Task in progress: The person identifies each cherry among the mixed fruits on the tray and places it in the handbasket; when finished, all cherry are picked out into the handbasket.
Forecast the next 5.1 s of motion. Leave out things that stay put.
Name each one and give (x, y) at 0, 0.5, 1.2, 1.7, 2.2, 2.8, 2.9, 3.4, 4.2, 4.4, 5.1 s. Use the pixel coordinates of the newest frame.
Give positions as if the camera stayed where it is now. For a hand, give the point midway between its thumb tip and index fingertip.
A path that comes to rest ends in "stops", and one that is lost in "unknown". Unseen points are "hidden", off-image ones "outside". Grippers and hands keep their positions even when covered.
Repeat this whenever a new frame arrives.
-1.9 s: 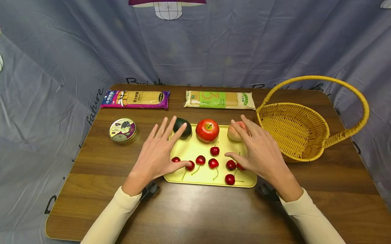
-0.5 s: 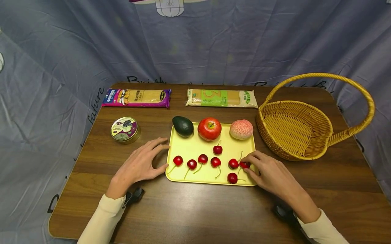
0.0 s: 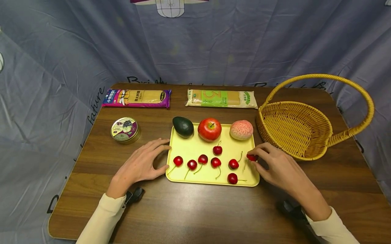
red cherry: (252, 157) (268, 140) (281, 127) (282, 125) (282, 124) stops
right hand: (257, 160) (272, 144) (288, 128) (288, 126) (287, 124) (287, 123) (287, 123) (279, 128) (247, 153) (241, 161) (237, 167)

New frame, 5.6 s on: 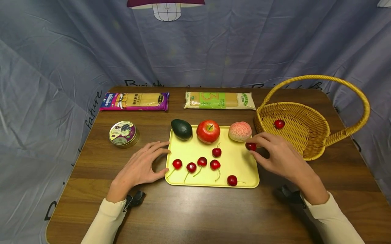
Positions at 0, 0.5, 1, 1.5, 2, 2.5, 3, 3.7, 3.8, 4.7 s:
red cherry: (250, 146) (273, 133) (279, 130) stops
right hand: (251, 148) (278, 135) (283, 132) (282, 133) (281, 131) (282, 132) (278, 130) (249, 154) (245, 157) (233, 184)

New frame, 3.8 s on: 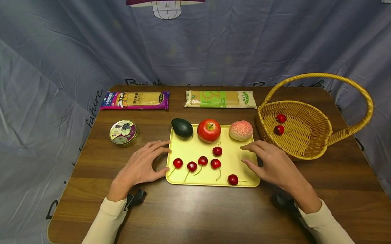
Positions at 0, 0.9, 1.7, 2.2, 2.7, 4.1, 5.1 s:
red cherry: (233, 180) (232, 180) (250, 157) (271, 140) (278, 135) (276, 128) (278, 128)
right hand: (246, 156) (234, 183) (251, 160) (272, 142) (280, 137) (280, 130) (275, 122)

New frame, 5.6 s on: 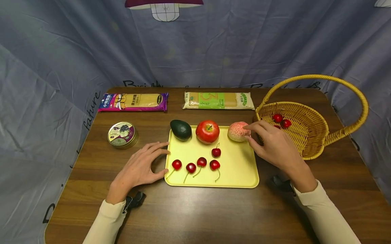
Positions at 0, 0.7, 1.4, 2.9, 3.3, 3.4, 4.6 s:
red cherry: (216, 152) (216, 152) (218, 154) (236, 147) (248, 141) (253, 139) (283, 127)
right hand: (250, 135) (225, 150) (221, 157) (239, 151) (251, 144) (255, 142) (286, 127)

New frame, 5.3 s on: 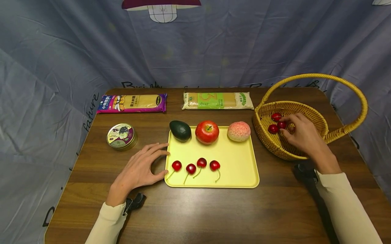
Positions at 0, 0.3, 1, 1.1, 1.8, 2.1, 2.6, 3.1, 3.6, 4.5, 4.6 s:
right hand: (287, 126) (287, 127) (287, 128) (287, 128) (272, 124) (255, 129) (236, 145) (224, 158) (217, 167) (219, 169) (221, 166)

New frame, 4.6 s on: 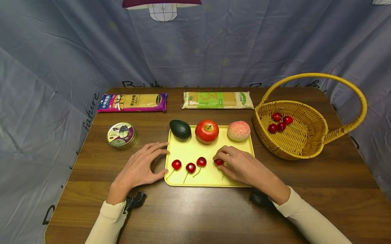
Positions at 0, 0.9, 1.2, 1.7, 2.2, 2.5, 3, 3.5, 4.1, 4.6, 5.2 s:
red cherry: (219, 161) (256, 137) (266, 134) (282, 130) (283, 130) (283, 130) (282, 133) hidden hidden (281, 132) (281, 132)
right hand: (221, 165) (257, 140) (269, 138) (285, 131) (287, 131) (287, 131) (285, 133) (285, 128) (262, 133) (237, 146) (216, 162)

